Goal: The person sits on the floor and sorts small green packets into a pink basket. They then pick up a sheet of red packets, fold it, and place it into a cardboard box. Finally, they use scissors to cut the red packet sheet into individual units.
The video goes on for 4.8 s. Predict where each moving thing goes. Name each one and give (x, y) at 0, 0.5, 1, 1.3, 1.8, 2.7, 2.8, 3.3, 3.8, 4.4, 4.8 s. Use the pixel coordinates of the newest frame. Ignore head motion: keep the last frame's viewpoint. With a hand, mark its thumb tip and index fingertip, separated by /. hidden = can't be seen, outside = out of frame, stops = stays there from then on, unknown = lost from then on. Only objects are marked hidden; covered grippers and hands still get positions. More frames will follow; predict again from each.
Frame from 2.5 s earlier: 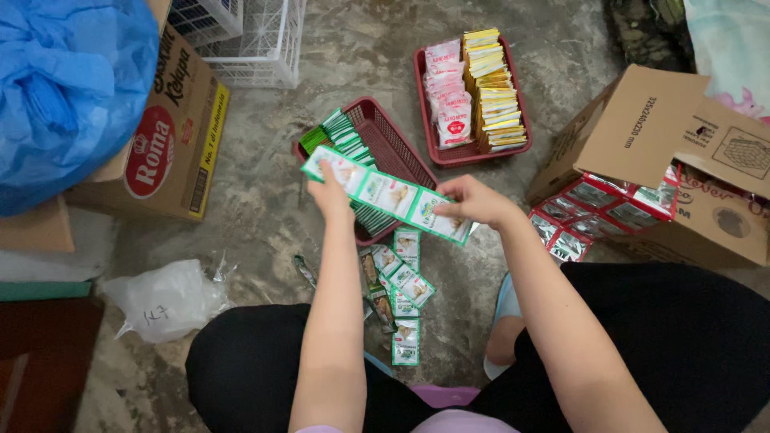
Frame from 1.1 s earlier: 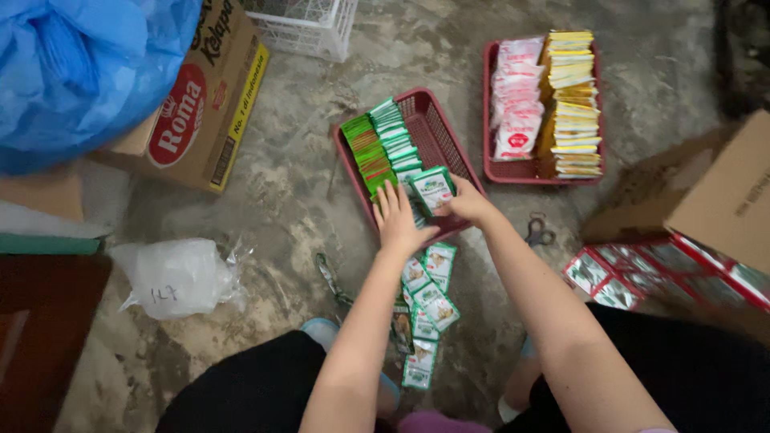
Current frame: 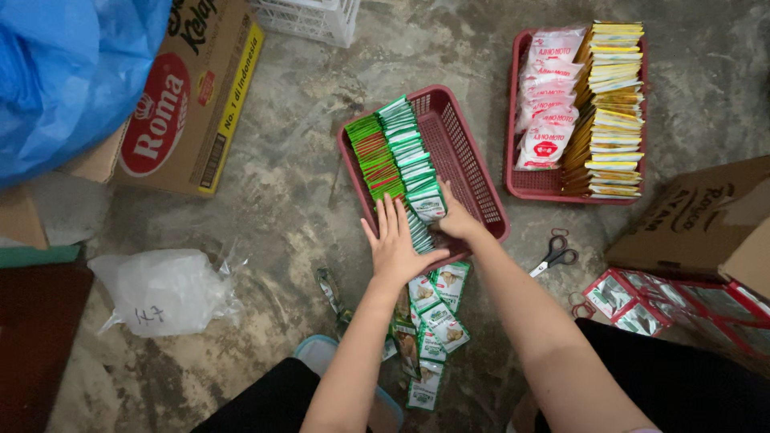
green and white sachet strip: (426, 203) (433, 210) (409, 205) (409, 208) (404, 212) (405, 228) stops
pink basket of green packets: (421, 178) (421, 178) (400, 177) (401, 180) (395, 187) stops
green and white sachet strip: (431, 322) (431, 322) (431, 322) (431, 322) (431, 322) (431, 322) (431, 322) (395, 338) (391, 308) (464, 277) (504, 272)
left hand: (447, 255)/(393, 199) (421, 219)/(416, 199) (406, 209)/(398, 165) (405, 222)/(395, 168) (411, 236)/(354, 185) (384, 237)/(345, 200) (378, 239)/(343, 206) (332, 256)/(293, 227) (331, 277)/(308, 253) (416, 276)/(413, 260) (439, 275)/(434, 272)
right hand: (431, 228)/(438, 179) (440, 223)/(445, 184) (409, 225)/(413, 179) (411, 229)/(421, 186) (411, 229)/(419, 183) (450, 222)/(448, 215) (449, 237)/(444, 234) (369, 329)/(375, 290) (372, 325)/(376, 320) (487, 281)/(483, 275) (556, 284)/(555, 284)

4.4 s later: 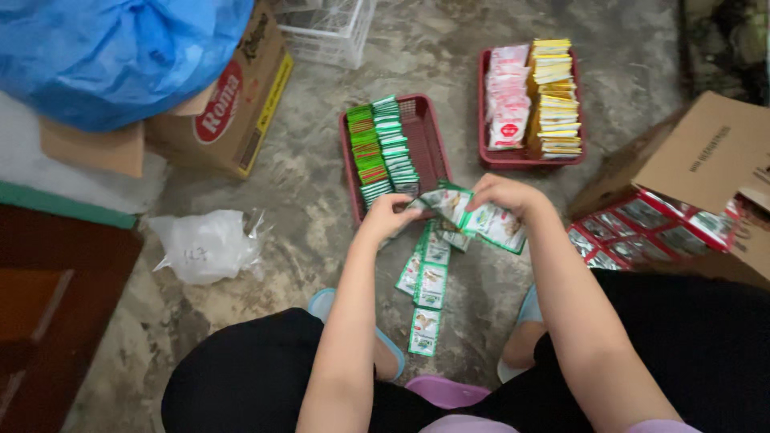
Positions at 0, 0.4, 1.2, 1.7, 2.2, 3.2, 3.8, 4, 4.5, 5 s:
green and white sachet strip: (455, 207) (483, 204) (449, 255) (451, 256) (455, 254) (474, 217) (457, 204) (449, 198) (450, 222) (452, 201)
left hand: (417, 214)/(413, 205) (435, 218)/(432, 218) (421, 233)/(413, 222) (429, 237)/(421, 228) (438, 236)/(432, 226) (463, 198)/(467, 190) (445, 243)/(433, 237) (424, 275)/(420, 263) (441, 214)/(444, 206) (449, 171)/(459, 159)
right hand: (473, 209)/(470, 208) (527, 206)/(527, 208) (486, 233)/(486, 222) (466, 250)/(458, 237) (501, 224)/(502, 222) (504, 187)/(512, 191) (495, 197)/(499, 197) (471, 214)/(473, 208) (464, 229)/(460, 224) (458, 200)/(455, 192)

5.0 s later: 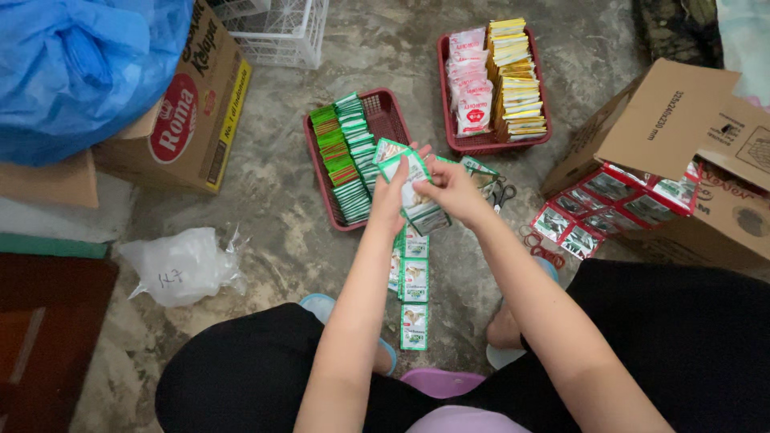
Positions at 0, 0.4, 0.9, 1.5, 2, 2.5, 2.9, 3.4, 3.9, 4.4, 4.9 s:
green and white sachet strip: (415, 188) (377, 186) (406, 196) (424, 181) (423, 187) (421, 193) (428, 205) (377, 191) (411, 188) (377, 184) (361, 186)
left hand: (403, 158)/(414, 144) (319, 146)/(342, 126) (392, 161)/(407, 162) (412, 164)/(400, 160) (412, 166)/(404, 162) (413, 164)/(408, 166) (432, 183)/(438, 178) (288, 151)/(313, 138) (382, 160)/(413, 151) (299, 156)/(327, 143) (294, 154)/(319, 143)
right hand: (416, 186)/(413, 179) (413, 214)/(413, 211) (408, 175)/(403, 154) (434, 161)/(436, 151) (436, 164)/(437, 155) (425, 174)/(429, 163) (424, 176)/(424, 170) (433, 204)/(427, 203) (409, 183)/(408, 184) (432, 195)/(425, 192) (416, 215)/(416, 212)

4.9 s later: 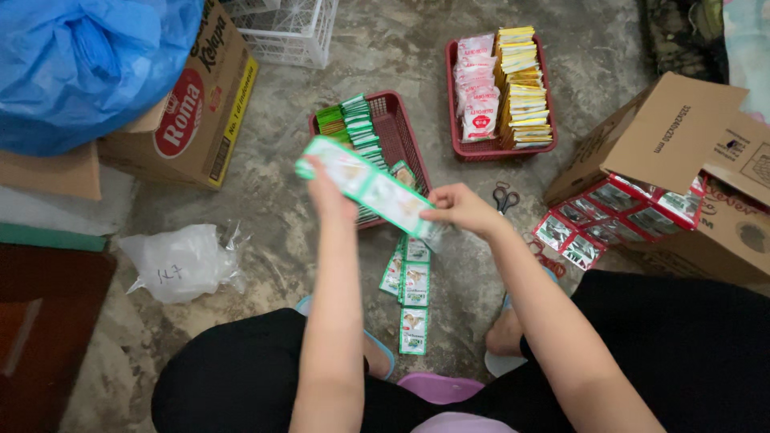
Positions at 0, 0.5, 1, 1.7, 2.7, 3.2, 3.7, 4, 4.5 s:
green and white sachet strip: (371, 189) (399, 180) (368, 193) (424, 193) (403, 185) (436, 187) (422, 194) (421, 196) (400, 208)
left hand: (307, 155)/(332, 146) (374, 166)/(398, 156) (314, 162)/(319, 144) (405, 169)/(426, 163) (371, 162)/(388, 157) (416, 176)/(423, 166) (401, 175)/(408, 172) (420, 186)/(423, 181) (395, 195)/(402, 199)
right hand: (425, 220)/(424, 217) (423, 187)/(421, 185) (428, 220)/(426, 216) (432, 180)/(445, 162) (440, 184)/(443, 165) (447, 171)/(452, 152) (432, 204)/(449, 174) (430, 188)/(447, 171) (408, 216)/(405, 210)

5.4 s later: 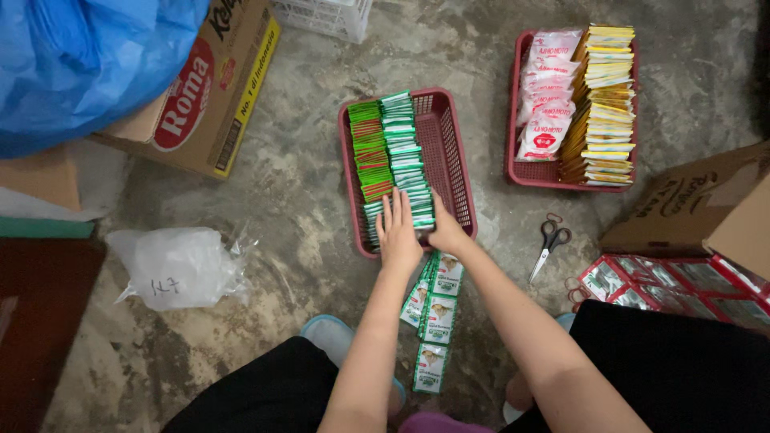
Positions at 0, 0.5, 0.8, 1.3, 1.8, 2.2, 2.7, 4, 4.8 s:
green and white sachet strip: (419, 213) (411, 213) (434, 226) stops
long green and white sachet strip: (437, 320) (437, 320) (437, 320) (433, 312) (457, 244) (546, 225) (613, 217) (596, 214) (552, 251)
left hand: (416, 239)/(401, 192) (414, 239)/(394, 194) (405, 246)/(394, 193) (387, 238)/(374, 200) (465, 226)/(458, 217) (521, 199)/(516, 180) (528, 180)/(542, 172) (501, 190)/(504, 157) (485, 149)/(509, 135)
right hand: (423, 236)/(438, 188) (414, 234)/(422, 188) (479, 206)/(495, 187) (442, 269)/(455, 241) (463, 224)/(456, 207) (596, 195)/(622, 175) (639, 198)/(650, 176) (644, 180)/(646, 175) (564, 228)/(564, 219)

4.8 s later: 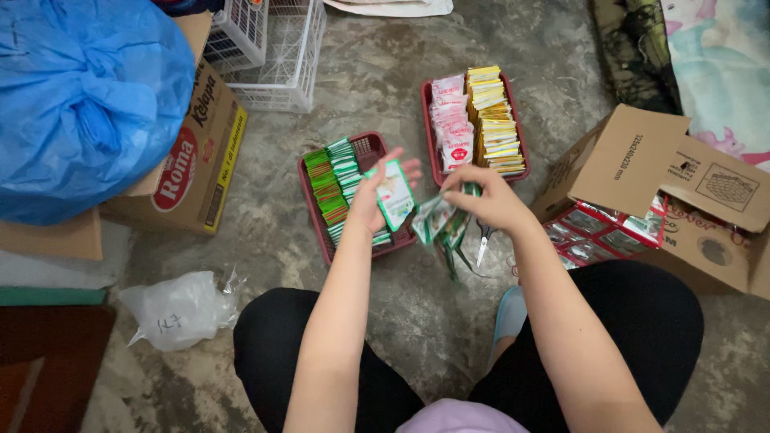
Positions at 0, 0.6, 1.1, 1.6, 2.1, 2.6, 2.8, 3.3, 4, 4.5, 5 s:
long green and white sachet strip: (427, 210) (445, 186) (401, 177) (463, 228) (461, 225) (395, 192) (420, 194) (414, 195) (422, 199) (406, 185) (431, 195)
left hand: (381, 157)/(402, 145) (444, 216)/(432, 162) (386, 163)/(372, 148) (447, 262)/(453, 244) (459, 225)/(455, 189) (356, 153)/(357, 142) (373, 158)/(387, 162) (374, 159)/(401, 156) (406, 173)/(412, 168) (385, 167)/(386, 165) (436, 202)/(436, 178)
right hand: (448, 198)/(448, 192) (462, 164)/(466, 164) (439, 232)/(433, 209) (481, 161)/(481, 166) (444, 176)/(438, 183) (433, 226)/(425, 222) (444, 197)/(435, 192) (425, 216)/(426, 217) (429, 201)/(432, 182) (433, 198)/(432, 195) (438, 189)/(444, 166)

